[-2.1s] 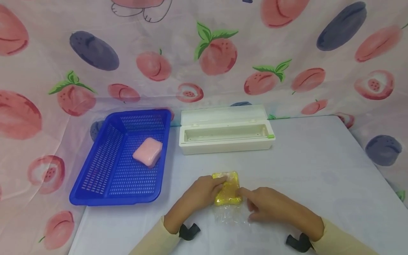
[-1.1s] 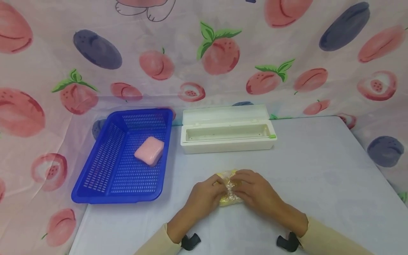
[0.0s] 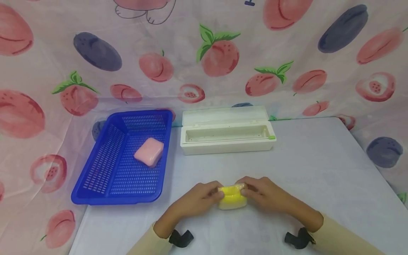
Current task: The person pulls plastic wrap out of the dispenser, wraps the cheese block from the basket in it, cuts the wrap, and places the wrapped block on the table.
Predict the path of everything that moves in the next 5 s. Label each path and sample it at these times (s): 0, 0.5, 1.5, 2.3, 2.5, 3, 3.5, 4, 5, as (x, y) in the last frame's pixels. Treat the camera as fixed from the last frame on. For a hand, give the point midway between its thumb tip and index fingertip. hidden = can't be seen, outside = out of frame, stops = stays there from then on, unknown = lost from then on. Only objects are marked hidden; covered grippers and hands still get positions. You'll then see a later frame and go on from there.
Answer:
yellow cheese block in plastic wrap: (232, 196) (242, 188) (292, 166) (293, 167) (289, 168) stops
clear plastic wrap sheet: hidden hidden hidden hidden hidden (220, 140) (220, 140) (223, 135) (228, 131)
left hand: (227, 196) (236, 181) (284, 169) (267, 170) (240, 158) (200, 142) (199, 140) (204, 139) (201, 130)
right hand: (238, 190) (247, 180) (302, 164) (302, 157) (286, 147) (241, 142) (243, 140) (243, 135) (258, 130)

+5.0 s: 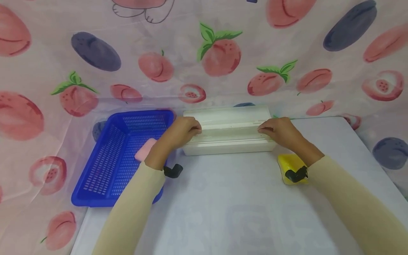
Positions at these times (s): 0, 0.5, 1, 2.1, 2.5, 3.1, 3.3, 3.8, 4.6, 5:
clear plastic wrap sheet: (229, 132) (230, 128) (230, 135) (232, 192) (233, 193) (232, 195) stops
left hand: (202, 131) (195, 125) (189, 140) (209, 242) (218, 226) (220, 212) (218, 212) (214, 210) (144, 141) (146, 148)
right hand: (260, 131) (268, 125) (279, 129) (272, 229) (269, 210) (260, 205) stops

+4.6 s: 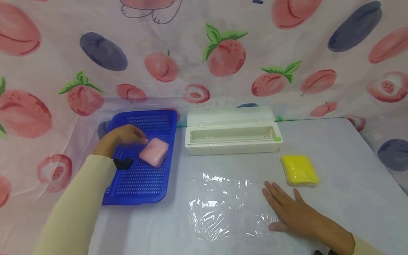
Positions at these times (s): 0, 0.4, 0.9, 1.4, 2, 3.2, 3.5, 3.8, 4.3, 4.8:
pink cheese block: (154, 152) (154, 152) (142, 134) (200, 161) (237, 189) stops
clear plastic wrap sheet: (232, 197) (232, 197) (232, 197) (232, 197) (232, 197) (232, 197) (232, 197) (238, 195) (237, 192) (235, 180)
left hand: (148, 140) (150, 148) (138, 128) (198, 151) (236, 178) (243, 187) (243, 187) (219, 220) (205, 226) (199, 193)

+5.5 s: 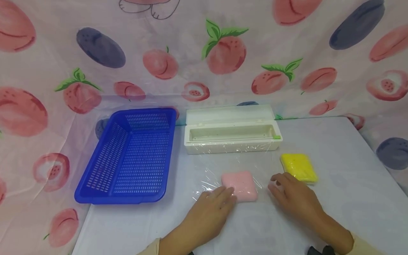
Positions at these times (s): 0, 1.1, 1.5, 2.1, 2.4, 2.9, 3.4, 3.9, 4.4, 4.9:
pink cheese block: (239, 186) (238, 186) (236, 191) (236, 170) (234, 162) (235, 158) (238, 157) (230, 156) stops
clear plastic wrap sheet: (237, 180) (237, 181) (236, 184) (236, 167) (235, 161) (235, 157) (242, 158) (229, 160) stops
green slide cutter: (277, 137) (277, 137) (277, 137) (277, 137) (277, 137) (277, 137) (277, 137) (277, 137) (270, 139) (235, 140)
left hand: (229, 200) (234, 188) (231, 193) (228, 169) (227, 159) (228, 156) (241, 144) (273, 136) (264, 134) (234, 136)
right hand: (267, 187) (244, 197) (242, 194) (243, 165) (241, 155) (240, 153) (266, 139) (273, 138) stops

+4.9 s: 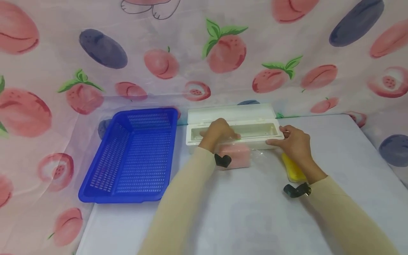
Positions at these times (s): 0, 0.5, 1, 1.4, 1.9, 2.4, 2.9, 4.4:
pink cheese block: (235, 156) (235, 156) (238, 155) (239, 155) (241, 177) (241, 179) (238, 182) (238, 184)
clear plastic wrap sheet: (237, 157) (237, 157) (240, 156) (244, 155) (239, 178) (237, 180) (236, 184) (238, 178)
green slide cutter: (237, 138) (191, 140) stops
left hand: (236, 135) (198, 135) (232, 153) (234, 154) (236, 169) (233, 171) (229, 185) (232, 187)
right hand: (273, 135) (274, 135) (273, 136) (269, 138) (250, 165) (241, 165) (248, 165) (244, 191)

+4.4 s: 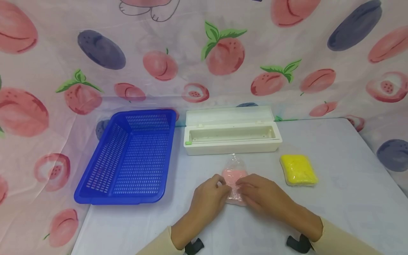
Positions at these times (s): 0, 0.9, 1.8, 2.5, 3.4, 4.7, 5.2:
pink cheese block: (235, 187) (236, 187) (228, 187) (228, 187) (229, 187) (236, 199) (239, 196)
clear plastic wrap sheet: (235, 182) (236, 183) (228, 191) (228, 191) (229, 187) (236, 199) (239, 196)
left hand: (230, 190) (232, 196) (231, 184) (227, 186) (227, 193) (231, 199) (233, 186)
right hand: (241, 194) (245, 200) (251, 196) (234, 207) (235, 201) (240, 188) (246, 186)

